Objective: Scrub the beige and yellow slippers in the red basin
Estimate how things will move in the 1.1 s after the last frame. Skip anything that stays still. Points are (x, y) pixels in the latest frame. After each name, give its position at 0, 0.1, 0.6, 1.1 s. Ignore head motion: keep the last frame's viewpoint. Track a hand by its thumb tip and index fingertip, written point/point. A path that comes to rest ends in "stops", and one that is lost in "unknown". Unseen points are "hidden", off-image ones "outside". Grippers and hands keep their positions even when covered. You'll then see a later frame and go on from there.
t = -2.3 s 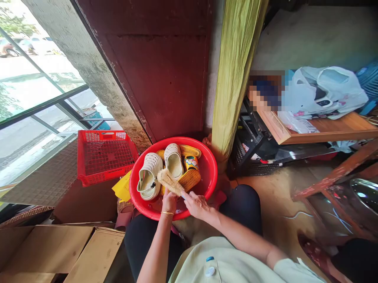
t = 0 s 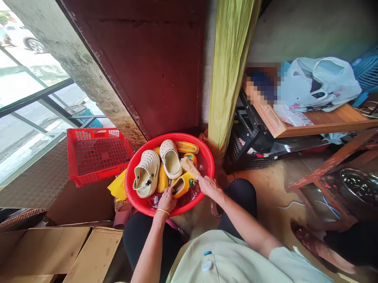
plain yellow slipper with dark insole: (183, 185) (183, 185) (184, 185) (168, 170)
left hand: (177, 201)/(175, 194) (178, 197)/(175, 194) (176, 188)/(176, 178) (161, 181)/(157, 173)

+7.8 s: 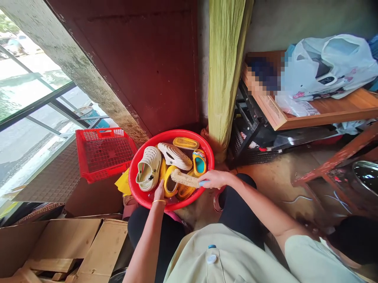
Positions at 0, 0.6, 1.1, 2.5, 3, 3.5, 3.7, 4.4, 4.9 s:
scrub brush with blue handle: (187, 179) (177, 175) (182, 164) (184, 175) (173, 181) (173, 168) (184, 162) (192, 158) (197, 153)
plain yellow slipper with dark insole: hidden (169, 181) (171, 177) (169, 178) (170, 180) (171, 183) (171, 181) (166, 166) (170, 154)
right hand: (205, 186)/(199, 186) (191, 186)/(183, 181) (191, 177)/(185, 171) (192, 183)/(190, 183) (187, 191)/(181, 184) (188, 181)/(183, 174) (194, 175)/(189, 169) (198, 168)/(196, 164) (201, 165)/(199, 162)

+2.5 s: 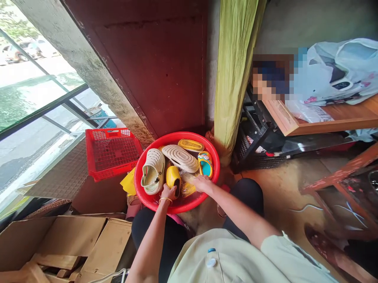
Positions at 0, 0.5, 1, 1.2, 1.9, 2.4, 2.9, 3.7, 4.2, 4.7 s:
scrub brush with blue handle: (189, 178) (178, 184) (179, 170) (190, 165) (198, 161) (203, 157) (203, 156) (197, 161) (174, 180) (178, 174)
plain yellow slipper with dark insole: (173, 180) (174, 183) (175, 186) (176, 184) (171, 168) (175, 157) stops
yellow cartoon slipper with blue insole: (189, 189) (189, 189) (189, 189) (189, 189) (189, 189) (189, 189) (194, 190) (171, 180) (168, 185) (167, 189)
right hand: (198, 187)/(195, 187) (192, 195)/(186, 187) (194, 185)/(188, 178) (199, 179)/(194, 172) (204, 171)/(201, 168) (207, 169)/(204, 166) (206, 169)/(203, 167) (203, 173)/(201, 168) (189, 192)/(184, 183) (190, 185)/(184, 181)

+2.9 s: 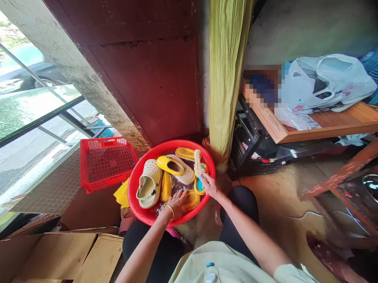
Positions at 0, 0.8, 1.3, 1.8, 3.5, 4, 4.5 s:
scrub brush with blue handle: (198, 165) (193, 170) (168, 191) (172, 185) (180, 196) (182, 191) (184, 186)
yellow cartoon slipper with blue insole: (188, 201) (160, 193) (159, 198) (158, 202) (161, 201) (166, 202) (163, 196)
left hand: (187, 213)/(187, 191) (167, 191)/(163, 179) unknown
right hand: (201, 178)/(199, 176) (198, 182)/(196, 177) (184, 203)/(179, 194) (185, 196)/(179, 192) (197, 207)/(189, 206) unknown

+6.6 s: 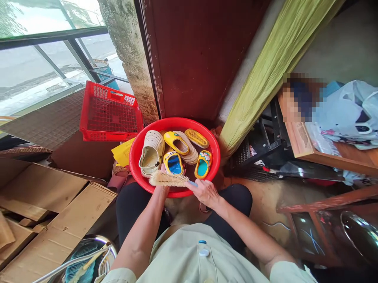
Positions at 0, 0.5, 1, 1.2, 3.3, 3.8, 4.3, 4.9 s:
scrub brush with blue handle: (171, 180) (179, 176) (190, 169) (189, 170) (206, 160) (206, 161) (205, 164) (183, 168)
yellow cartoon slipper with blue insole: (174, 164) (172, 162) (173, 170) (173, 168) (206, 150) stops
yellow cartoon slipper with teal insole: (203, 164) (203, 164) (203, 164) (203, 164) hidden hidden (186, 176) (172, 172)
left hand: (165, 163)/(175, 160) (164, 161)/(176, 158) (171, 166)/(167, 160) (174, 171)/(169, 161) unknown
right hand: (195, 188)/(186, 183) (200, 186)/(193, 179) (204, 185)/(198, 176) (199, 184)/(194, 179) (206, 170)/(203, 167) (207, 169)/(204, 167) (207, 172)/(204, 170) (190, 187)/(184, 176)

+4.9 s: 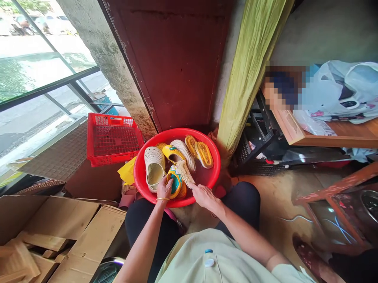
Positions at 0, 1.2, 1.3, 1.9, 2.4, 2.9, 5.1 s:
scrub brush with blue handle: (185, 175) (181, 170) (183, 167) (189, 162) (187, 162) (191, 163) (189, 188)
yellow cartoon slipper with teal insole: (175, 181) (171, 179) (173, 178) (178, 173) (177, 174) (173, 172) (168, 170)
left hand: (173, 179)/(173, 176) (172, 176)/(172, 172) (172, 176)/(172, 172) (176, 181)/(166, 169) (176, 181)/(167, 170) (171, 178)/(162, 171) (175, 177)/(174, 175)
right hand: (194, 193)/(188, 183) (193, 184)/(186, 175) (195, 184)/(189, 174) (197, 178)/(192, 169) (196, 176)/(192, 167) (200, 181)/(196, 171) (200, 195)/(196, 199)

